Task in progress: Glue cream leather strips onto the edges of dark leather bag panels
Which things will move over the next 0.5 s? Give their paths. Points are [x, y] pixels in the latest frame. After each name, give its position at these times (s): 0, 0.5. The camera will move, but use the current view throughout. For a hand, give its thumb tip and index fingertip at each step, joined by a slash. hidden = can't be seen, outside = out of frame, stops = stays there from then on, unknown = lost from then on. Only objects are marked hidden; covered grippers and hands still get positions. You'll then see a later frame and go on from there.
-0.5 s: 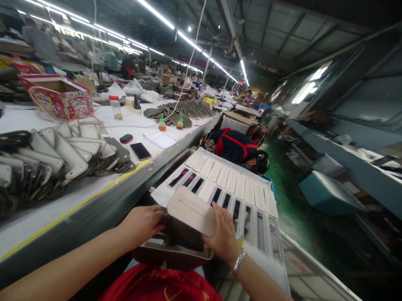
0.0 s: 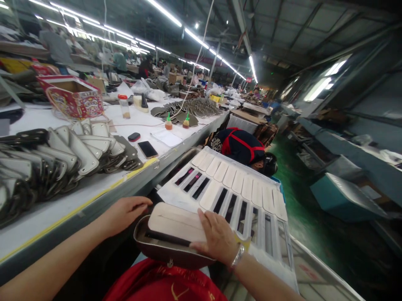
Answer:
cream leather strip: [180, 225] [168, 237]
left hand: [148, 210]/[152, 211] [146, 224]/[151, 208]
right hand: [190, 248]/[198, 212] [181, 246]/[183, 224]

